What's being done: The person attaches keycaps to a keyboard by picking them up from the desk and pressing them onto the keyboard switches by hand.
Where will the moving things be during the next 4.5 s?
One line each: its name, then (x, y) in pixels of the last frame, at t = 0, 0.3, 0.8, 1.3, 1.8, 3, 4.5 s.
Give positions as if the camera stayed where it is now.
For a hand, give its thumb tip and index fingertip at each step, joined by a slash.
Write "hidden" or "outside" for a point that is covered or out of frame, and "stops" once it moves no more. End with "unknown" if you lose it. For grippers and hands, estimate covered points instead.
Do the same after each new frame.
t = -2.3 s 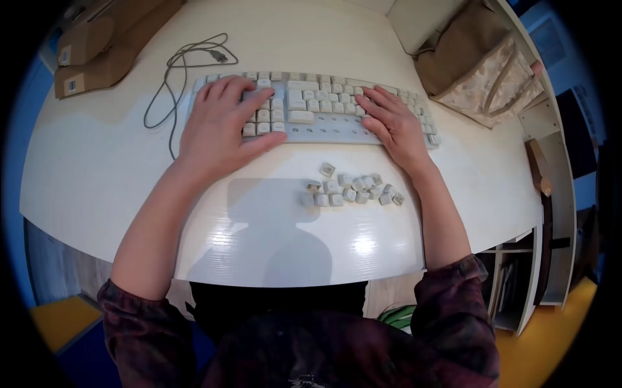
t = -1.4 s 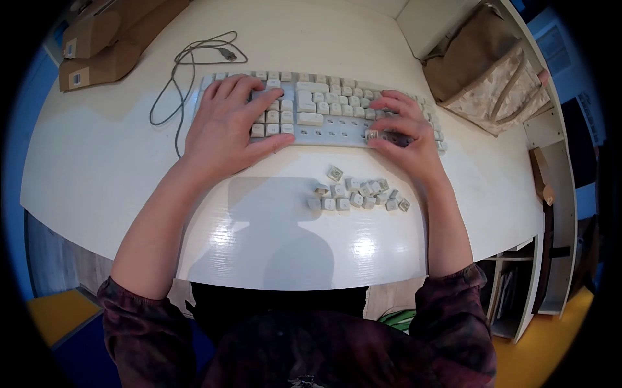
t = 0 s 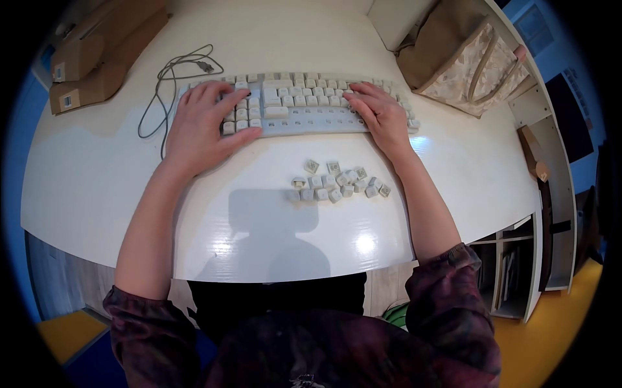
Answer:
white computer keyboard: (294, 104) (287, 101) (276, 100) (276, 106) (276, 106) stops
white keycap: hidden (358, 110) (352, 163) stops
white keycap: hidden hidden hidden hidden (343, 106) (336, 153) (336, 153)
left hand: (249, 131)/(241, 92) (240, 128)/(236, 90) (241, 124)/(224, 87) (239, 125)/(225, 90) (240, 123)/(225, 89) stops
right hand: (352, 101)/(349, 95) (357, 103)/(353, 105) (364, 100)/(362, 92) (341, 121)/(343, 97) (344, 109)/(342, 98) (354, 123)/(353, 95) (358, 117)/(354, 118)

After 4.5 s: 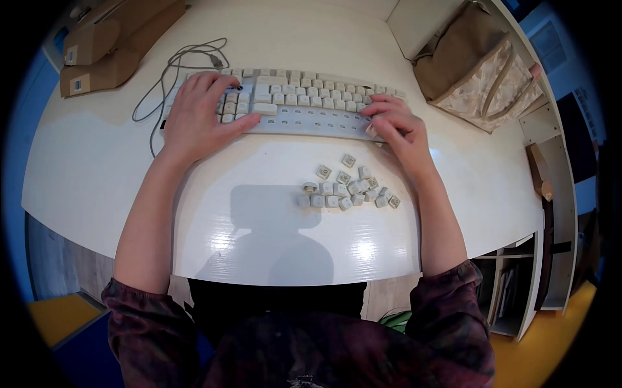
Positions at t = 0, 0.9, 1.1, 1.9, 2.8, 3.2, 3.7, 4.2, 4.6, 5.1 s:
white keycap: (371, 130) (371, 151) stops
white keycap: hidden hidden hidden (378, 110) (323, 158) stops
white keycap: hidden hidden hidden hidden hidden hidden hidden hidden (381, 110) (349, 148)
right hand: (373, 125)/(369, 125) (375, 121)/(382, 96) (373, 124)/(379, 96) (379, 104)/(378, 101) (396, 103)/(395, 94) (373, 114)/(387, 92) (378, 111)/(383, 93) (395, 104)/(390, 97) (381, 111)/(388, 111) (398, 102)/(397, 97)

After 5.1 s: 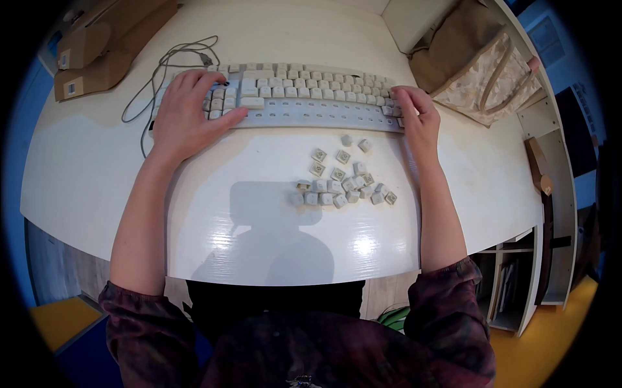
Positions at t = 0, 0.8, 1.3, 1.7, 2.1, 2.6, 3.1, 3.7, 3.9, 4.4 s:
white keycap: hidden hidden (385, 102) (377, 117) (372, 141) stops
left hand: (234, 111)/(218, 79) (233, 111)/(218, 80) (231, 112)/(215, 80) (231, 111)/(214, 80) (230, 112)/(214, 80) (221, 109)/(214, 78) stops
right hand: (393, 96)/(392, 92) (381, 103)/(385, 90) (388, 100)/(393, 100) (376, 113)/(380, 113) (404, 93)/(400, 97) (382, 113)/(405, 124) (384, 110)/(403, 116) (389, 105)/(400, 116) (393, 109)/(402, 117) (390, 112)/(395, 109)

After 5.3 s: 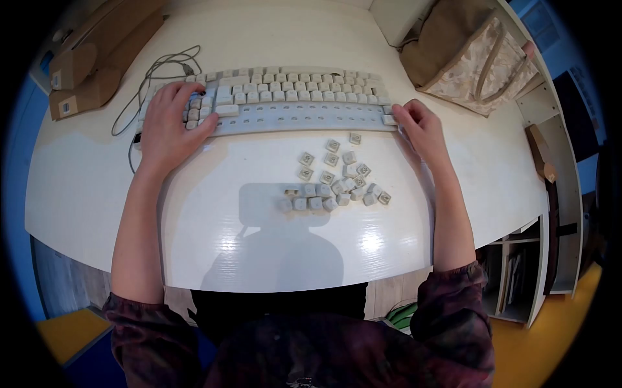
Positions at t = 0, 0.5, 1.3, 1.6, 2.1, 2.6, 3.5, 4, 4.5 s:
right hand: (393, 107)/(398, 122) (385, 122)/(407, 138) (396, 123)/(407, 137) (394, 125)/(406, 135) (393, 111)/(400, 124) (390, 114)/(396, 122) (390, 112)/(398, 122) (389, 112)/(399, 120) (389, 107)/(392, 99)

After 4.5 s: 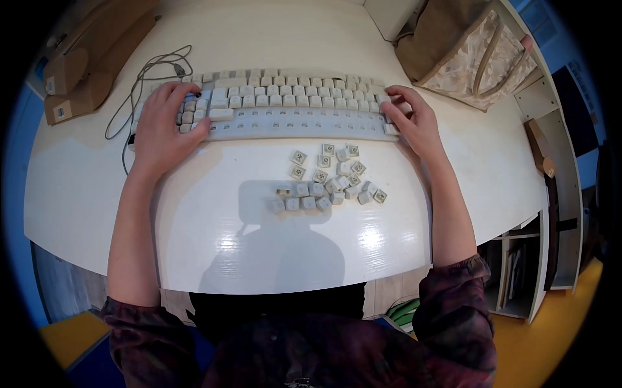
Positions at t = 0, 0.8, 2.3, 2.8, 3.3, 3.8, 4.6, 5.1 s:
white computer keyboard: (254, 105) (253, 112) (253, 113) (258, 103) (257, 94) (266, 113) stops
white keycap: hidden hidden (374, 113) (377, 111) (343, 158) (341, 164) stops
right hand: (384, 103)/(387, 95) (372, 126)/(368, 94) (376, 119)/(370, 104) (378, 117)/(378, 108) (346, 150)/(350, 141) (372, 128)/(371, 95) (374, 128)/(366, 100) (359, 129)/(361, 91)

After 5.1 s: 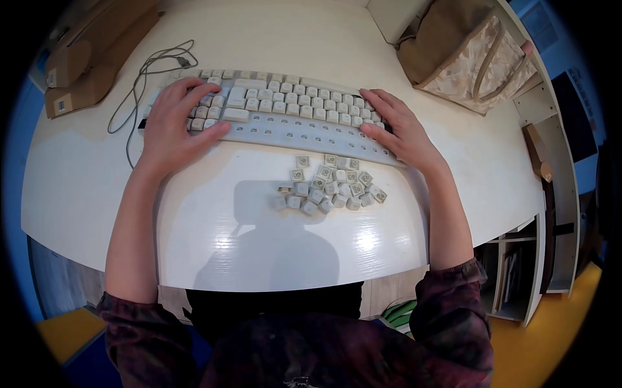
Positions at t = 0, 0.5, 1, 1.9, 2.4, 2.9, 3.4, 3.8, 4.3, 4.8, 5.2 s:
white computer keyboard: (269, 109) (269, 107) (274, 105) (300, 101) (288, 106) (291, 109) (287, 110) (286, 109) (287, 112) (282, 110) (282, 112)
left hand: (217, 126)/(211, 89) (219, 124)/(212, 87) (225, 115)/(209, 84) (385, 128)/(381, 95) (379, 123)/(376, 97) (387, 127)/(377, 92) (386, 117)/(372, 93) (387, 113)/(373, 87) (390, 119)/(369, 94) (386, 116)/(372, 94) (388, 117)/(374, 91)
right hand: (361, 129)/(364, 92) (362, 123)/(362, 94) (410, 89)/(390, 81) (410, 90)/(384, 91) (409, 89)/(384, 92) (417, 87)/(385, 90) (414, 87)/(384, 90) (417, 84)/(385, 86) stops

